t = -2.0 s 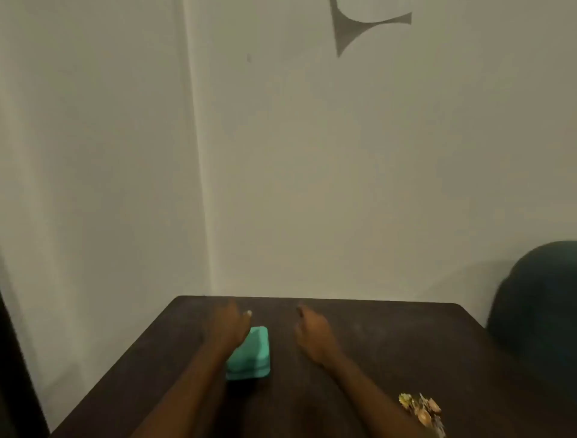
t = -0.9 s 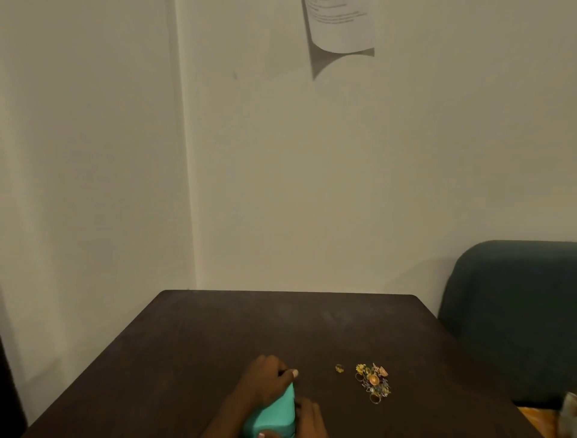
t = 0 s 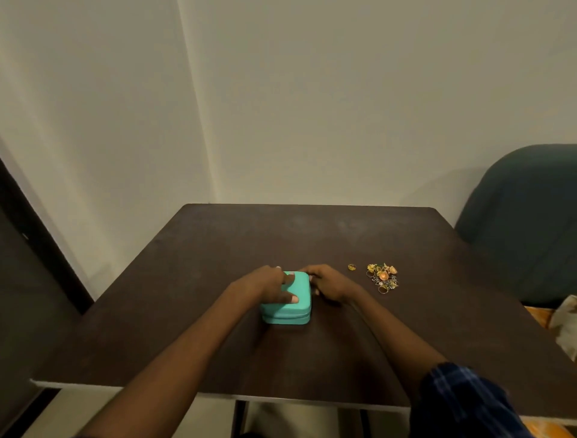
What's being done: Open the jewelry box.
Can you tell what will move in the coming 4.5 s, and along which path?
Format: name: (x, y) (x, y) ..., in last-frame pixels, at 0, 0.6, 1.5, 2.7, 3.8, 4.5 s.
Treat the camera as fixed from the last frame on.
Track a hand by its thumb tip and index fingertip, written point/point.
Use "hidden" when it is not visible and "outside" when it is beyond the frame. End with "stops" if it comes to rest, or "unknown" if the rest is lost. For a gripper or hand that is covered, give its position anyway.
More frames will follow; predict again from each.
left hand: (296, 296)/(292, 270) (299, 300)/(295, 273) (298, 301)/(293, 277) (298, 302)/(291, 280) (298, 301)/(293, 274) (260, 313)/(257, 317)
right hand: (313, 277)/(299, 278) (310, 277)/(297, 282) (305, 274)/(291, 275) (306, 272)/(300, 280) (260, 316)/(264, 309) (281, 316)/(286, 274)

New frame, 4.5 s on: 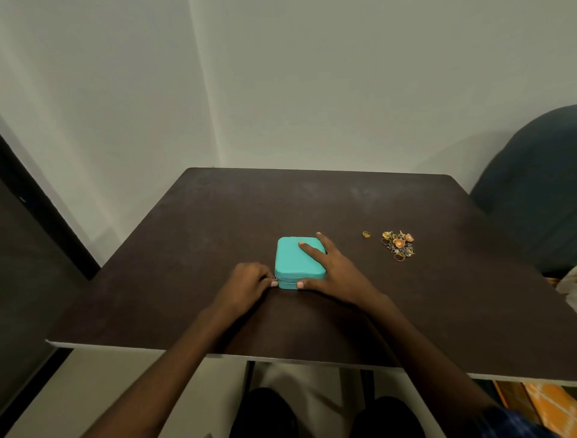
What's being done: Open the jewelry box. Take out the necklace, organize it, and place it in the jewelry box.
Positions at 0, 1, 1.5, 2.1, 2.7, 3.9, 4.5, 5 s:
turquoise jewelry box: (300, 262) (302, 262) (303, 262) (303, 247) stops
plain silver chain necklace: hidden hidden hidden (300, 228) (300, 228) (299, 226) (301, 203) (312, 198)
left hand: (276, 279)/(272, 282) (281, 279)/(287, 231) (287, 246)/(289, 232) (281, 195)/(293, 220) (275, 208)/(288, 220) (283, 224)/(278, 219) (282, 229)/(274, 218) (283, 226)/(278, 212)
right hand: (298, 282)/(301, 240) (301, 289)/(319, 232) (311, 280)/(316, 247) (311, 279)/(320, 244) (314, 271)/(320, 242) (307, 220)/(306, 229) (306, 186)/(311, 196) (314, 179)/(314, 189)

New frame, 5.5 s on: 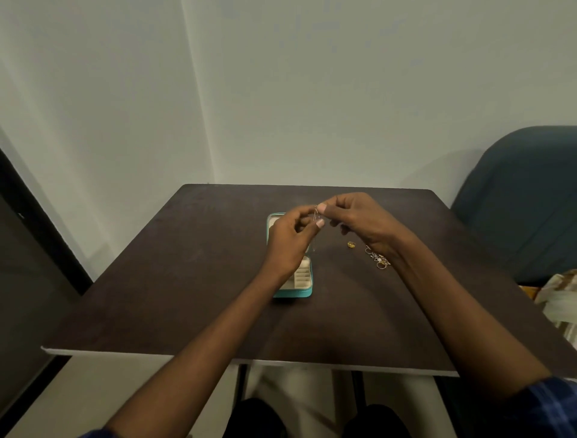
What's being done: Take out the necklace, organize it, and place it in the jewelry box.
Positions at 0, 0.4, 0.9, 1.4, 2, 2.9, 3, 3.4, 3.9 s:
plain silver chain necklace: (315, 228) (345, 232) (369, 240) (345, 267) (336, 278) (332, 280) stops
left hand: (320, 220)/(320, 209) (324, 225)/(330, 223) (343, 259)/(347, 254) (341, 300)/(343, 297) (341, 304)/(338, 320) (299, 269)/(299, 264) (291, 272)/(290, 262) (290, 278)/(282, 261) (289, 277)/(281, 258)
right hand: (317, 207)/(317, 217) (360, 204)/(357, 208) (385, 185)/(386, 186) (345, 220)/(342, 223) (332, 244)/(335, 248) (296, 225)/(300, 235) (287, 231)/(293, 240) (281, 242)/(292, 238) (285, 226)/(288, 237)

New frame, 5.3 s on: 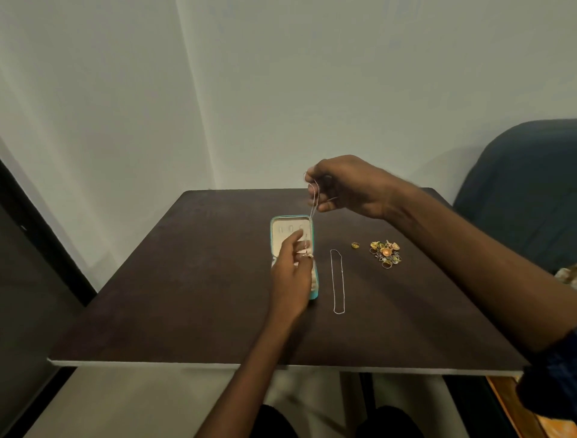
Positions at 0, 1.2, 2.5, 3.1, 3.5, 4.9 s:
silver necklace with heart pendant: (313, 210) (393, 233) (395, 236) (393, 242) (360, 301) (385, 244)
left hand: (305, 252)/(307, 229) (373, 271)/(366, 252) (381, 299)/(374, 282) (356, 293)/(358, 282) (357, 263)/(360, 253) (356, 269)/(362, 258)
right hand: (310, 175)/(307, 182) (385, 175)/(380, 182) (412, 169)/(406, 172) (396, 178)/(387, 187) (371, 235)/(364, 234) (397, 195)/(398, 200)

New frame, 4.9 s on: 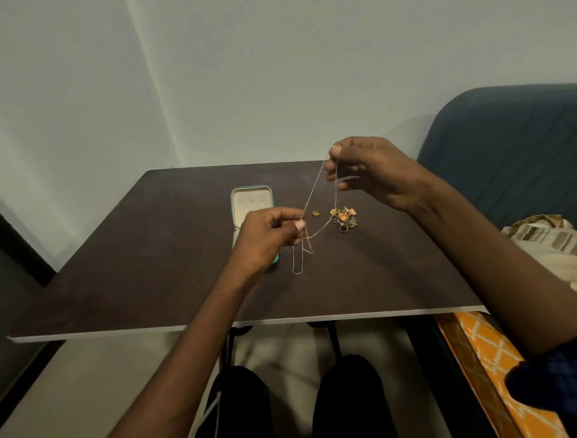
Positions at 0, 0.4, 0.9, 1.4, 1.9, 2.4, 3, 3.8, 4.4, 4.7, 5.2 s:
plain silver chain necklace: (298, 252) (298, 252) (298, 252) (298, 252) (298, 252) (298, 252) (298, 252) (298, 252) (298, 252) (298, 252) (296, 236)
silver necklace with heart pendant: (320, 199) (320, 193) (313, 192) (320, 194) (318, 230) (318, 243) (316, 245) stops
left hand: (299, 225)/(304, 215) (299, 226)/(301, 216) (304, 234)/(303, 227) (312, 257)/(309, 248) (321, 274)/(316, 270) (327, 268)/(325, 267) (325, 271)/(325, 272) (326, 282)/(322, 283) (328, 283)/(323, 283) (328, 282)/(323, 279) (297, 286)/(297, 267)
right hand: (330, 153)/(330, 158) (332, 147)/(332, 151) (322, 141)/(322, 145) (330, 128)/(329, 136) (318, 184)/(324, 190) (313, 216)/(318, 216) (311, 220)/(316, 218) (312, 211)/(312, 211) (310, 213)/(312, 212) (310, 213)/(312, 214) (298, 215)/(300, 216)

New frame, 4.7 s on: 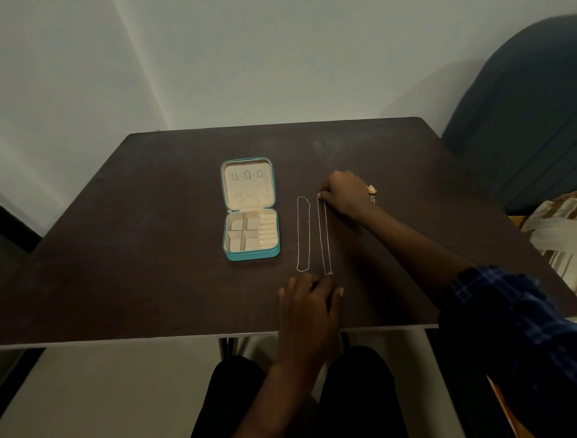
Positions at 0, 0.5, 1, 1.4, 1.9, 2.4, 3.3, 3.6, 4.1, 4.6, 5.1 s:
left hand: (342, 289)/(335, 280) (303, 288)/(303, 264) (307, 281)/(301, 273) (307, 277)/(299, 259) (305, 284)/(299, 278) (306, 291)/(302, 276) (336, 304)/(330, 286) (336, 304)/(330, 284) (336, 305)/(329, 281) (333, 306)/(323, 281) (306, 268)/(317, 245)
right hand: (320, 192)/(322, 192) (305, 195)/(308, 195) (303, 190)/(311, 195) (302, 190)/(309, 195) (300, 189)/(309, 192) (351, 196)/(361, 205) (333, 202)/(321, 193) (333, 201)/(320, 193) (337, 205)/(325, 194) (345, 241)/(334, 222) (346, 294)/(331, 278)

